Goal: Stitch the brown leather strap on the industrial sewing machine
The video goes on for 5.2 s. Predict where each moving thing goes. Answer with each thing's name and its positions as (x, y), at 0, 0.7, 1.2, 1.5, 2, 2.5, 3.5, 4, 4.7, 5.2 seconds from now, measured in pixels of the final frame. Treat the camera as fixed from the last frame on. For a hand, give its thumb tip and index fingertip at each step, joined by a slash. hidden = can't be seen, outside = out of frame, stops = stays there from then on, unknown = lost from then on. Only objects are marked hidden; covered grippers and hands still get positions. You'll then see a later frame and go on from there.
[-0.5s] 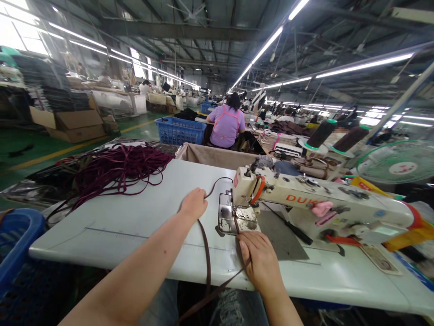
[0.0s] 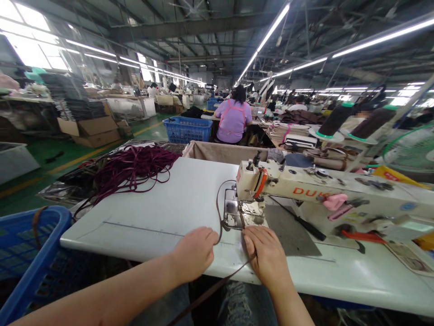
left hand: (209, 249)/(216, 248) (216, 199)/(214, 193) (218, 196)/(220, 193) (222, 194)/(222, 192) (224, 203)/(225, 197) (224, 205)/(227, 195) (223, 206)/(228, 188) (222, 206)/(226, 182) (223, 205)/(224, 177) (220, 188)/(219, 190)

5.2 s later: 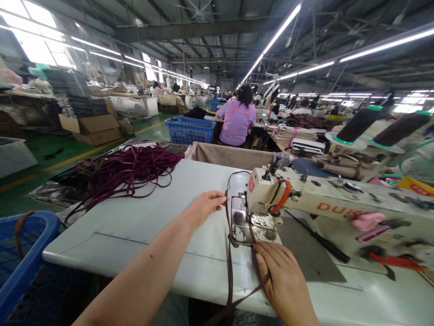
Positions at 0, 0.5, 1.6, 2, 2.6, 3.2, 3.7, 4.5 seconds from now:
long brown leather strap: (229, 235) (226, 234) (223, 235) (224, 235) (225, 237) (224, 236) (222, 237) (220, 235)
left hand: (229, 199)/(226, 199) (229, 206)/(231, 191) (219, 198)/(220, 200) (228, 208)/(230, 204) (230, 216)/(232, 188) (229, 214)/(231, 193) (232, 207)/(232, 200) (231, 210)/(230, 188)

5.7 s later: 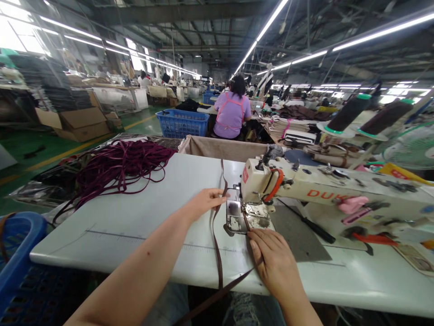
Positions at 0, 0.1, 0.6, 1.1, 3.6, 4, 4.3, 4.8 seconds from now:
long brown leather strap: (213, 231) (215, 229) (219, 229) (222, 231) (244, 251) (241, 249) (242, 249) (236, 254)
left hand: (228, 199)/(229, 196) (225, 190)/(222, 207) (215, 184)/(214, 199) (220, 200)/(221, 200) unknown

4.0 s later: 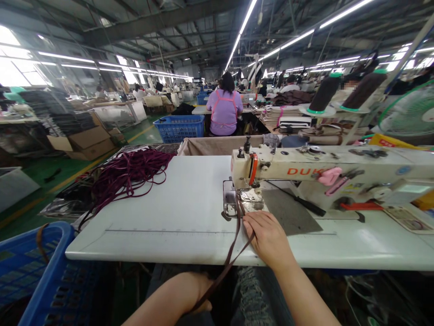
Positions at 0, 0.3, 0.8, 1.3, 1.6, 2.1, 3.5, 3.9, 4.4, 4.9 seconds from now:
long brown leather strap: (237, 230) (236, 229) (232, 234) (208, 228) (221, 212) (203, 232) (214, 222) stops
left hand: (213, 312)/(218, 302) (213, 274)/(213, 291) (236, 220)/(237, 211) (200, 277)/(191, 290) (224, 233)/(220, 238) (193, 208)/(201, 201) (211, 188)/(212, 190) (210, 187)/(211, 190) (210, 187)/(211, 191) (218, 193)/(221, 187)

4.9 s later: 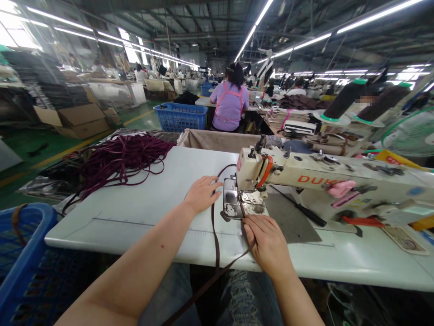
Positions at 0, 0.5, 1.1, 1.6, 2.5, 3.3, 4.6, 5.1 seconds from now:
long brown leather strap: (213, 219) (206, 222) (201, 221) (202, 212) (202, 223) (203, 229) stops
left hand: (219, 191)/(223, 185) (212, 184)/(213, 186) (208, 179)/(210, 180) (196, 175)/(196, 170) (159, 197)/(160, 184) (145, 214)/(147, 206) stops

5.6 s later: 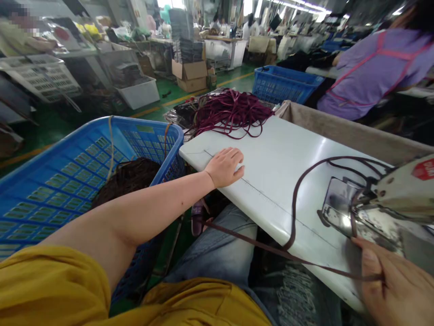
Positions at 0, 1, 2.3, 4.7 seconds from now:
long brown leather strap: (294, 208) (301, 213) (300, 215) (295, 199)
left hand: (241, 167)/(241, 165) (243, 168)/(241, 170) (242, 168)/(239, 171) (315, 175)/(313, 162)
right hand: (363, 253)/(352, 236) (384, 262)/(368, 248) (378, 259)/(362, 247) (392, 264)/(367, 247)

